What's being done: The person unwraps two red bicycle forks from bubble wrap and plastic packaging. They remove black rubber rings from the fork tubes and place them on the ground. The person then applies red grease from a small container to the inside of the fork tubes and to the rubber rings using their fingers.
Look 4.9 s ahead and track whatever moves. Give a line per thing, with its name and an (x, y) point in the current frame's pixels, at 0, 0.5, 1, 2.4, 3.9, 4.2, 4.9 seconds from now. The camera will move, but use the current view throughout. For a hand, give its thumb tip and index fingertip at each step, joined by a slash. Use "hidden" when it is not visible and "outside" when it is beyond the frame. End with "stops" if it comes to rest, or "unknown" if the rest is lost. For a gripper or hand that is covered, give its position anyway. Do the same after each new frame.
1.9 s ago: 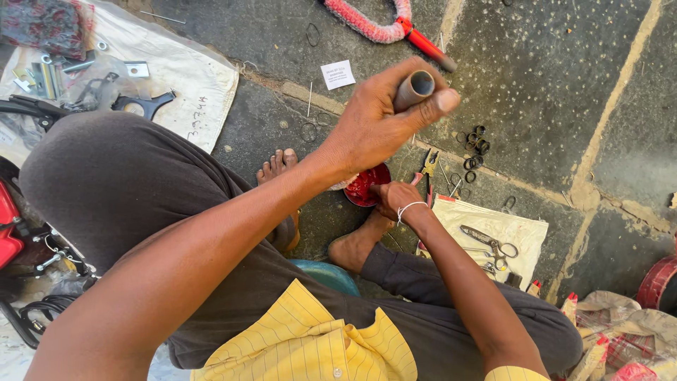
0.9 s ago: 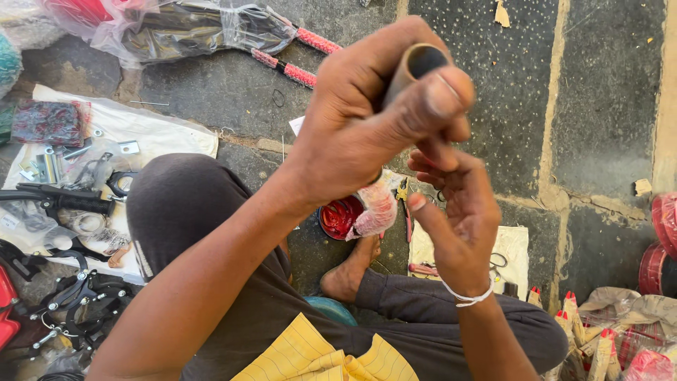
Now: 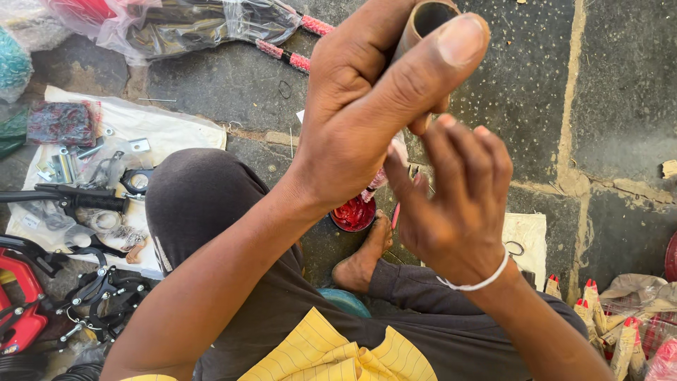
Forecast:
red bicycle fork in bubble wrap: (400, 111) (384, 113) (390, 148) (408, 127) (399, 131) (420, 137) (429, 125)
left hand: (440, 64)/(438, 80) (480, 112)/(450, 99) (454, 81)/(448, 115) (473, 116)/(442, 98) (476, 151)/(457, 94) (498, 161)/(455, 111) (481, 95)/(475, 92)
right hand: (416, 184)/(394, 158) (403, 208)/(400, 164) (417, 204)/(408, 142) (409, 200)/(395, 163) (413, 216)/(416, 175) (418, 188)/(407, 167) (413, 208)/(393, 163)

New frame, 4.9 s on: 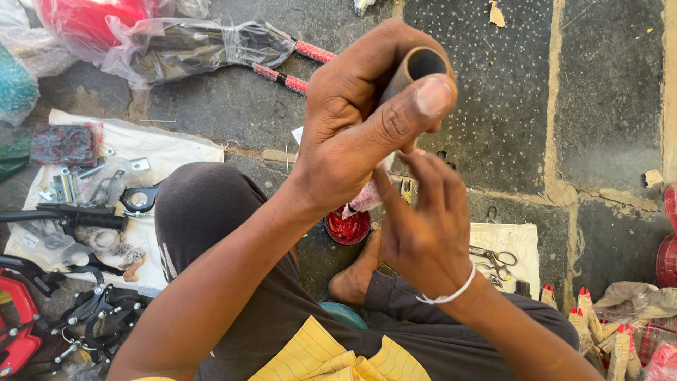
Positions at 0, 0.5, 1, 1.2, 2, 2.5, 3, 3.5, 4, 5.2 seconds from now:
red bicycle fork in bubble wrap: (389, 122) (464, 138) (319, 132) (316, 111) stops
red bicycle fork in bubble wrap: (309, 66) (309, 66) (309, 66) (309, 66) outside (513, 79) (521, 121) (537, 107) (546, 103) (545, 100)
left hand: (433, 96)/(435, 97) (480, 113)/(440, 94) (358, 160)/(352, 146) (358, 139)/(360, 125) outside unknown
right hand: (400, 211)/(376, 169) (502, 192)/(526, 151) (596, 190)/(621, 157) (556, 203)/(576, 164) (540, 162)/(566, 114) (544, 135)/(610, 70) (562, 203)/(532, 110) (513, 208)/(560, 129) (549, 166)/(586, 85) (506, 184)/(538, 82)

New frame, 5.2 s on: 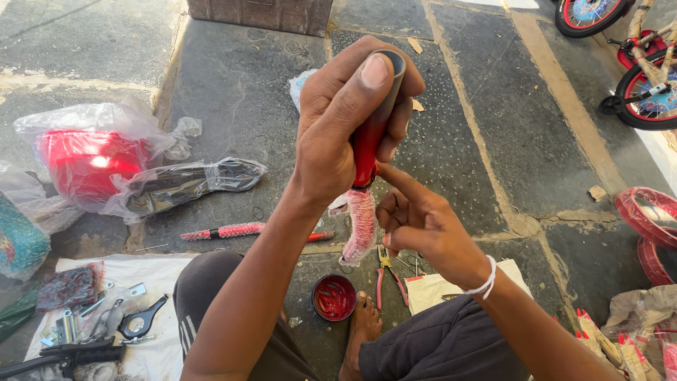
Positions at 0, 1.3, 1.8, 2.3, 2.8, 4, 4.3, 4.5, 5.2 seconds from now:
red bicycle fork in bubble wrap: (362, 178) (360, 164) (361, 159) (352, 172) (341, 165) (257, 216) (268, 211) stops
bunch of black rings: (398, 211) (398, 211) (398, 211) (398, 211) (398, 211) (398, 211) (398, 211) (398, 211) (373, 243)
left hand: (367, 73)/(409, 99) (382, 66)/(394, 77) (399, 73)/(371, 73) (400, 77)/(365, 72) (365, 63)/(336, 76) (302, 254)/(290, 248) (309, 246)/(302, 239) (338, 258)/(336, 257) (362, 281)/(365, 288)
right hand: (393, 236)/(377, 165) (381, 220)/(371, 146) (387, 216)/(392, 138) (378, 229)/(377, 161) (400, 230)/(410, 179) (408, 308)/(414, 288) (409, 288)/(414, 266) (403, 289)/(406, 268) (388, 296)/(398, 276)

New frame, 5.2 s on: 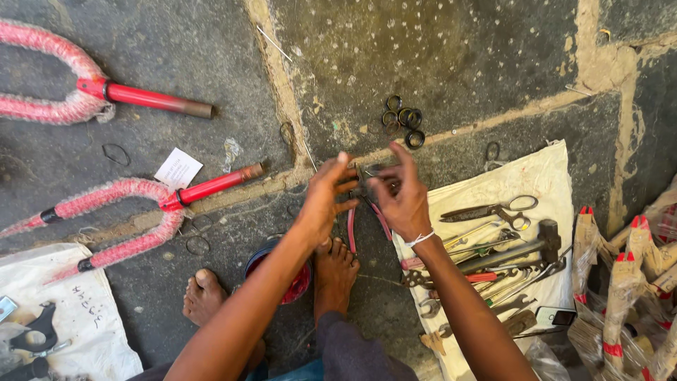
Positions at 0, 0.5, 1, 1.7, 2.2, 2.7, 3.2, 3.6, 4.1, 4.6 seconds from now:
bunch of black rings: (354, 182) (322, 201) (321, 210) (355, 323) outside outside outside outside outside outside
left hand: (341, 165)/(347, 170) (317, 175)/(327, 186) (324, 182)/(337, 194) (335, 271)/(368, 281) outside outside outside outside outside outside
right hand: (383, 179)/(403, 147) (420, 148)/(435, 108) (412, 137)/(423, 100) (372, 320)/(371, 264) outside (323, 317)/(324, 303) (325, 289)/(328, 282) outside outside outside

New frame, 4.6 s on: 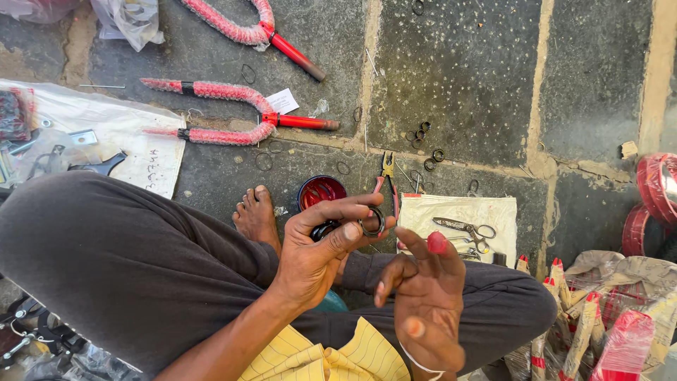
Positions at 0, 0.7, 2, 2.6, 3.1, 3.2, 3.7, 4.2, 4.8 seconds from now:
left hand: (353, 230)/(362, 214) (367, 241)/(368, 216) (364, 239)/(369, 211) (365, 238)/(369, 211) (368, 242)/(369, 218) (363, 240)/(367, 221) (367, 241)/(370, 213) (365, 238)/(370, 220) (365, 236)/(371, 218)
right hand: (411, 323)/(435, 237) (402, 322)/(392, 240) (410, 317)/(397, 237) (403, 315)/(396, 238) (377, 313)/(388, 240) (381, 314)/(387, 242) (397, 314)/(395, 233) (371, 313)/(388, 234) (368, 311)/(389, 235)

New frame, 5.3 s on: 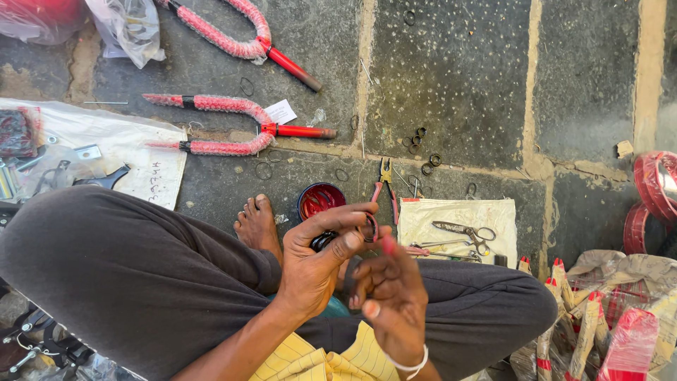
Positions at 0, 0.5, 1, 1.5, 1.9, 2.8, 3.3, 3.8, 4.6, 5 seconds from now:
bunch of black rings: (324, 241) (323, 244) (325, 242) (324, 242) (322, 240) (313, 200) (325, 221) (348, 245) (320, 230) (322, 237)
single black ring: (367, 228) (365, 229) (368, 229) (367, 229) (365, 229) (356, 177) (350, 180) stops
left hand: (353, 239)/(358, 219) (356, 243)/(357, 218) (352, 242)/(356, 217) (354, 239)/(360, 215) (350, 238)/(353, 203) (298, 186)/(318, 181) (315, 193)/(321, 206) (343, 229)/(350, 232) (336, 227)/(344, 209) (343, 237)/(349, 214)
right hand: (362, 305)/(382, 238) (350, 306)/(374, 241) (360, 309)/(381, 242) (354, 303)/(377, 241) (377, 268)/(414, 200) (355, 182)/(358, 146) (339, 224)/(337, 191) (360, 238)/(367, 186) (364, 318)/(397, 227) (357, 317)/(375, 238)

